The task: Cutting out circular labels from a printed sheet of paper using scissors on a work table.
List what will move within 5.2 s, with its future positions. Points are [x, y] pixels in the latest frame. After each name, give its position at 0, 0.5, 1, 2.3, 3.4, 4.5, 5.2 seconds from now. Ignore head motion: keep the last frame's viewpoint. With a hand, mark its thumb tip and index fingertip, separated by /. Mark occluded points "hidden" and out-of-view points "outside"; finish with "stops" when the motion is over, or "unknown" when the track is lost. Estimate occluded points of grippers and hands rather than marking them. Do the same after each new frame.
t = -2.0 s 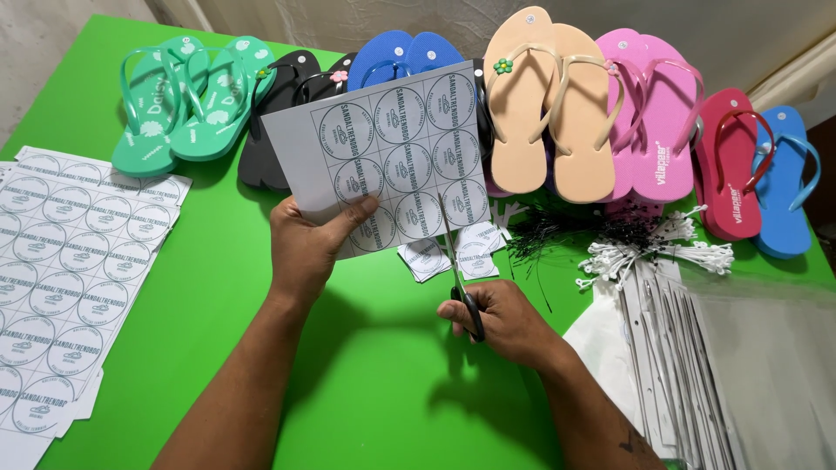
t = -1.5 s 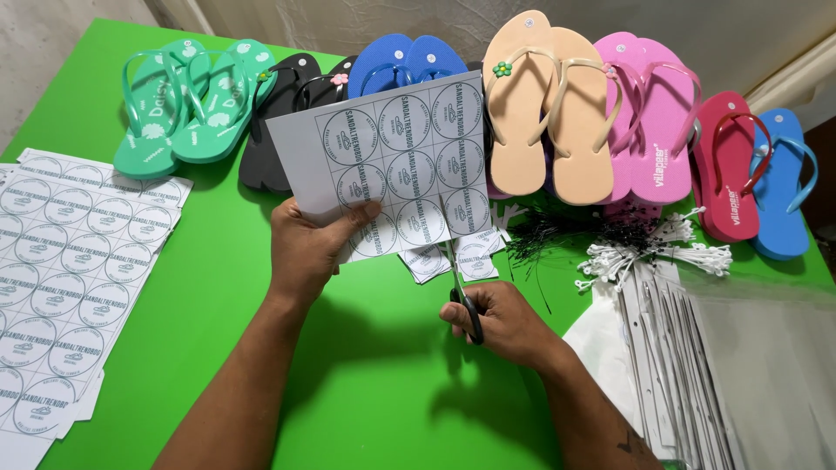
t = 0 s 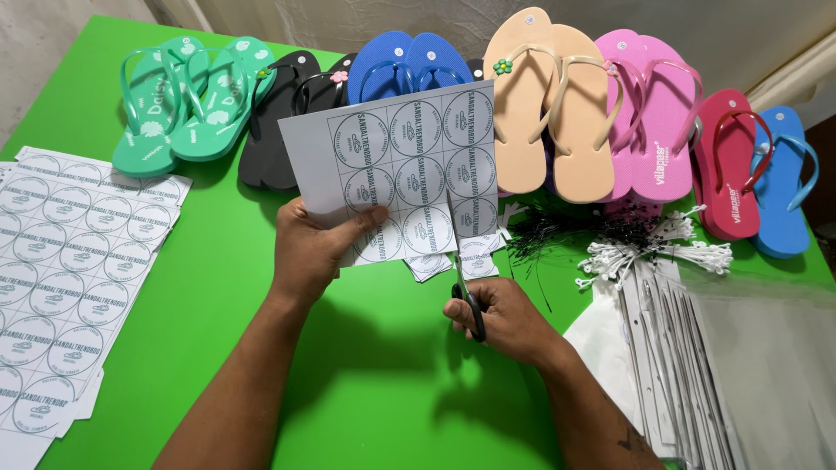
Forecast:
printed sheet of circular labels: [395, 175] [395, 178] [395, 177] [400, 185] [406, 193] [403, 200] [407, 203]
left hand: [389, 212]/[374, 198] [393, 215]/[379, 199] [393, 214]/[378, 199] [399, 219]/[385, 202] [405, 227]/[393, 210] [401, 204]/[388, 222] [408, 209]/[394, 225]

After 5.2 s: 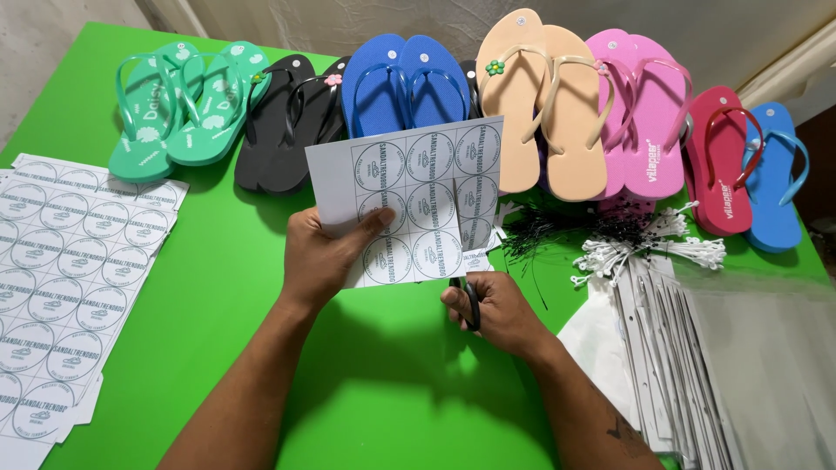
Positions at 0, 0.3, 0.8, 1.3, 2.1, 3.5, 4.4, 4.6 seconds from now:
printed sheet of circular labels: [401, 204] [400, 204] [407, 211] [408, 211] [403, 219] [410, 225] [415, 231] [415, 231]
left hand: [402, 209]/[389, 225] [402, 208]/[389, 226] [407, 215]/[395, 230] [406, 215]/[393, 231] [401, 212]/[387, 230] [409, 221]/[398, 233] stops

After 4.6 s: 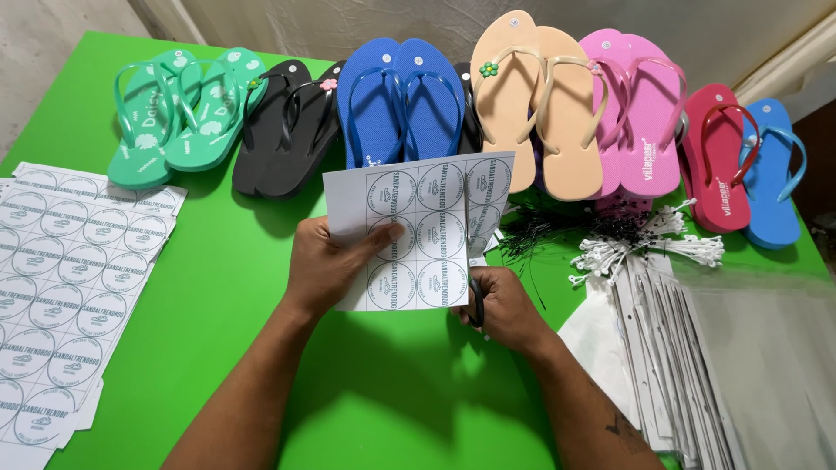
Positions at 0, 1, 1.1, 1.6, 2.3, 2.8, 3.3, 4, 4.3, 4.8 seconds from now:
black-handled scissors: [472, 274] [471, 270] [472, 271] [473, 269] [474, 266] [473, 267] [473, 264] [476, 262] [475, 261] [484, 247]
printed sheet of circular labels: [410, 232] [411, 235] [412, 235] [412, 236] [413, 238] [412, 238] [413, 239] [414, 241] [413, 241] [392, 232]
right hand: [449, 285]/[458, 311] [450, 283]/[461, 310] [453, 282]/[465, 310] [451, 283]/[463, 309] [456, 281]/[466, 308] [455, 280]/[465, 307] [456, 278]/[466, 305] [457, 276]/[468, 305] [454, 276]/[467, 307] [461, 262]/[465, 293]

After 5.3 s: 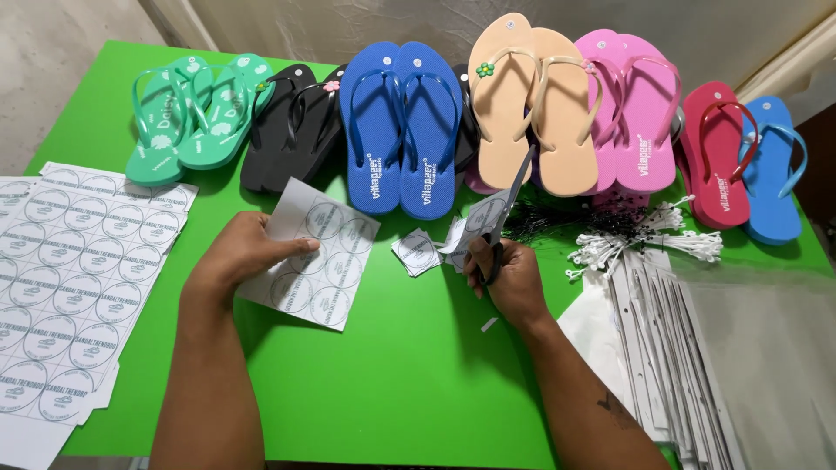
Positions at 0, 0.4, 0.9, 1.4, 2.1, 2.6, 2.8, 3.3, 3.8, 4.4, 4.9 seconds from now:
black-handled scissors: [498, 230] [490, 234] [479, 237] [553, 229] [528, 233] [544, 230] [545, 231] [539, 229] [533, 224] stops
paper strip of three labels: [481, 221] [475, 217] [483, 207] [407, 199] [416, 218] [427, 222] [424, 223] [422, 227] [417, 216] stops
left hand: [312, 251]/[297, 251] [375, 205]/[358, 203] [462, 232]/[466, 217] [404, 214]/[399, 218] [409, 210]/[409, 231] [438, 221]/[441, 241] [446, 218]/[448, 240] [438, 222]/[445, 241] [441, 223]/[445, 239] [431, 220]/[441, 240] [431, 222]/[440, 242]
right hand: [471, 238]/[468, 272] [465, 239]/[464, 272] [447, 261]/[461, 279] [504, 220]/[497, 217] [466, 241]/[492, 224] [483, 227]/[510, 216] [482, 228]/[508, 217] [478, 228]/[504, 218] [471, 223]/[497, 214] stops

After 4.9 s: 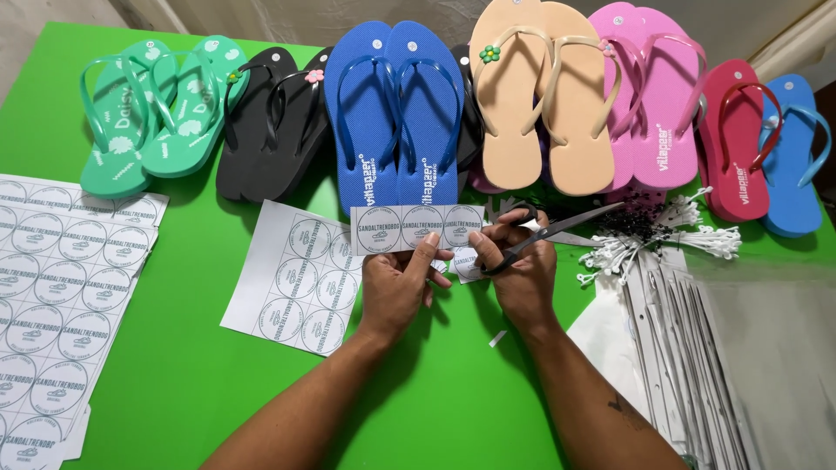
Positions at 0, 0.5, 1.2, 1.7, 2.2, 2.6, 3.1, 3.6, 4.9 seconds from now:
paper strip of three labels: [418, 228] [418, 228] [418, 228] [417, 228] [417, 229] [418, 229] [421, 231] [418, 230] [403, 243]

